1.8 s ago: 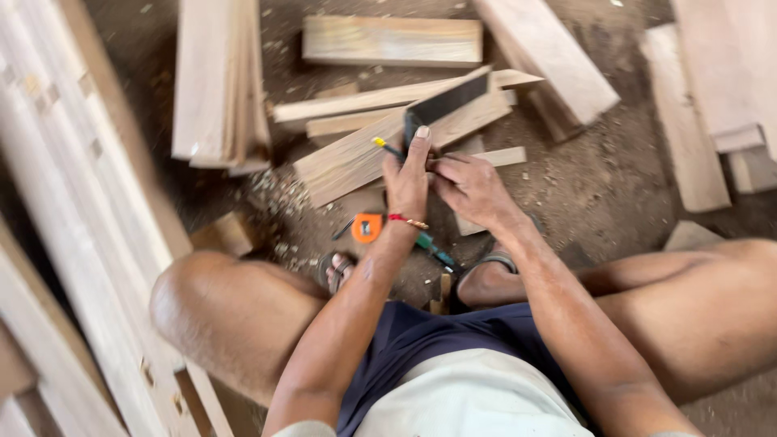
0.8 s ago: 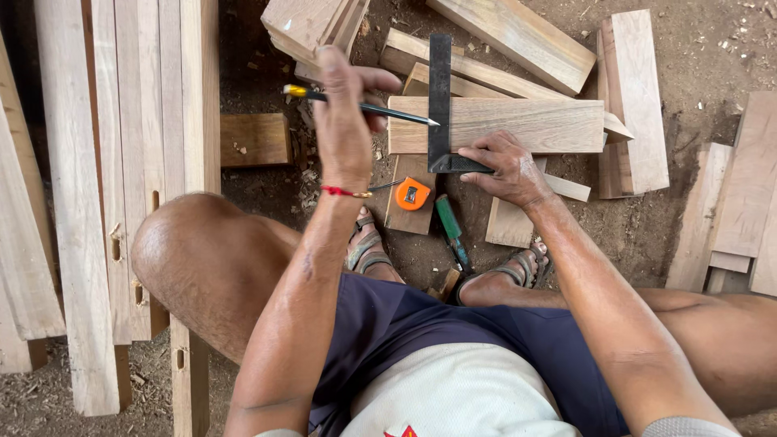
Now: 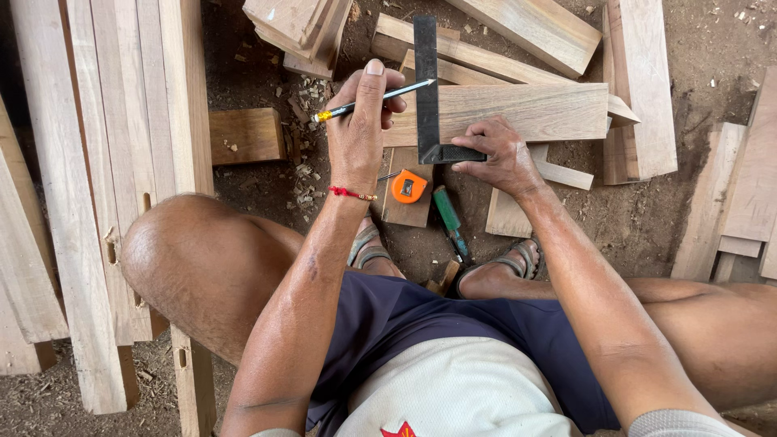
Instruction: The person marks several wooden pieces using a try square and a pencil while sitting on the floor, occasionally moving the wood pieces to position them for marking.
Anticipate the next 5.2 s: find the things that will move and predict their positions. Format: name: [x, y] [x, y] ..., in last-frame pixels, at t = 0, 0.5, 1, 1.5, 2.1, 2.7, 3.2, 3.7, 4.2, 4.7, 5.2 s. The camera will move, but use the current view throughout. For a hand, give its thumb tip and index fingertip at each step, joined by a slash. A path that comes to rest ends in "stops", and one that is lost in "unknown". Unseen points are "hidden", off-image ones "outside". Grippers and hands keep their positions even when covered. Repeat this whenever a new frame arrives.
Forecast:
black try square: [427, 107] [427, 107] [429, 106] [431, 107] [433, 105] [439, 99] [393, 32] outside outside outside outside
pencil with yellow end: [374, 100] [385, 100] [392, 110] [402, 116] [415, 124] [393, 123] [347, 53] [325, 48] [323, 46] [297, 41] outside
grained wooden plank: [492, 114] [492, 114] [492, 114] [492, 114] [492, 114] [492, 114] [492, 114] [480, 113] [452, 169] [424, 237] [456, 189]
left hand: [374, 68]/[401, 86] [400, 86]/[404, 80] [407, 105]/[403, 88] [412, 113]/[408, 89] [429, 117]/[422, 93] [406, 121]/[406, 140] [420, 41]/[401, 45] outside outside outside outside
right hand: [455, 175]/[454, 142] [456, 174]/[455, 142] [457, 172]/[456, 141] [460, 174]/[459, 143] [462, 171]/[461, 144] [458, 162]/[459, 139] [455, 124]/[457, 72] [474, 165]/[487, 79] [472, 210]/[468, 155] [437, 269]/[422, 218] [466, 221]/[455, 170]

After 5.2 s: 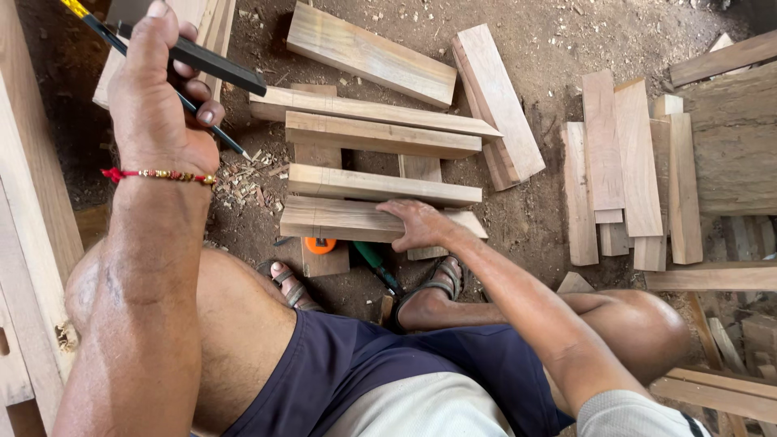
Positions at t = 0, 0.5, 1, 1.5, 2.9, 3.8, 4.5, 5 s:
black try square: [200, 58] [198, 38] [211, 35] [219, 51] [224, 40] [228, 43] [217, 45] [206, 44]
pencil with yellow end: [164, 79] [175, 70] [196, 71] [208, 89] [227, 91] [229, 88] [211, 83] [203, 89]
grained wooden plank: [382, 222] [391, 199] [395, 190] [404, 186] [413, 190] stops
yellowish wooden plank: [382, 136] [382, 136] [382, 136] [382, 136] [414, 137] [412, 151] [401, 146] [392, 152]
left hand: [155, 13]/[176, 39] [183, 5]/[195, 34] [208, 14]/[214, 39] [223, 34]/[229, 58] [242, 43]/[248, 58] [249, 42]/[249, 57] [230, 37]/[230, 56] [226, 49]/[228, 63]
right hand: [400, 249]/[378, 206] [396, 212]/[391, 189] [399, 207]/[402, 166] [408, 201]/[404, 164] [409, 151]/[412, 132] [405, 165]/[409, 143] [394, 159]/[397, 134] [391, 166]/[384, 146]

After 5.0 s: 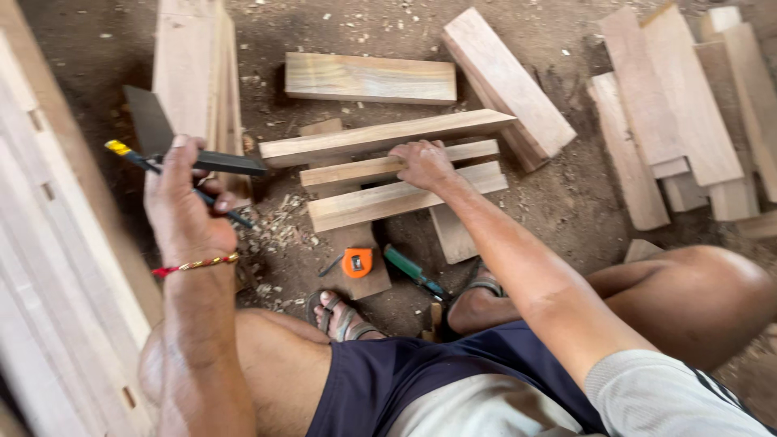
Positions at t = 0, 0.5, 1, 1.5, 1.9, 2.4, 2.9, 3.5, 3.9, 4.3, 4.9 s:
black try square: [170, 146] [235, 139] [213, 147] [190, 147] [187, 134] [334, 127] [420, 164] [449, 167] [450, 161] stops
pencil with yellow end: [180, 185] [242, 171] [203, 163] [188, 172] [180, 161] [338, 164] [417, 189] [558, 200] [536, 241] [505, 241] [501, 237]
yellowish wooden plank: [399, 164] [437, 164] [417, 165] [398, 169] [402, 188] [428, 177] stops
left hand: [187, 144]/[196, 153] [258, 136]/[258, 142] [232, 141]/[234, 143] [200, 129]/[204, 143] [191, 120]/[198, 129] [368, 142]/[354, 145] [443, 184]/[432, 183] [436, 232]/[451, 201] [431, 228]/[457, 199] stops
right hand: [405, 176]/[395, 157] [425, 179]/[421, 152] [409, 178]/[409, 149] [397, 183]/[391, 157] [402, 214]/[401, 175] [396, 203]/[385, 193] [438, 245]/[435, 218] [529, 214]/[533, 215] [506, 227]/[509, 224] [495, 229]/[490, 224] [492, 229]/[490, 223]

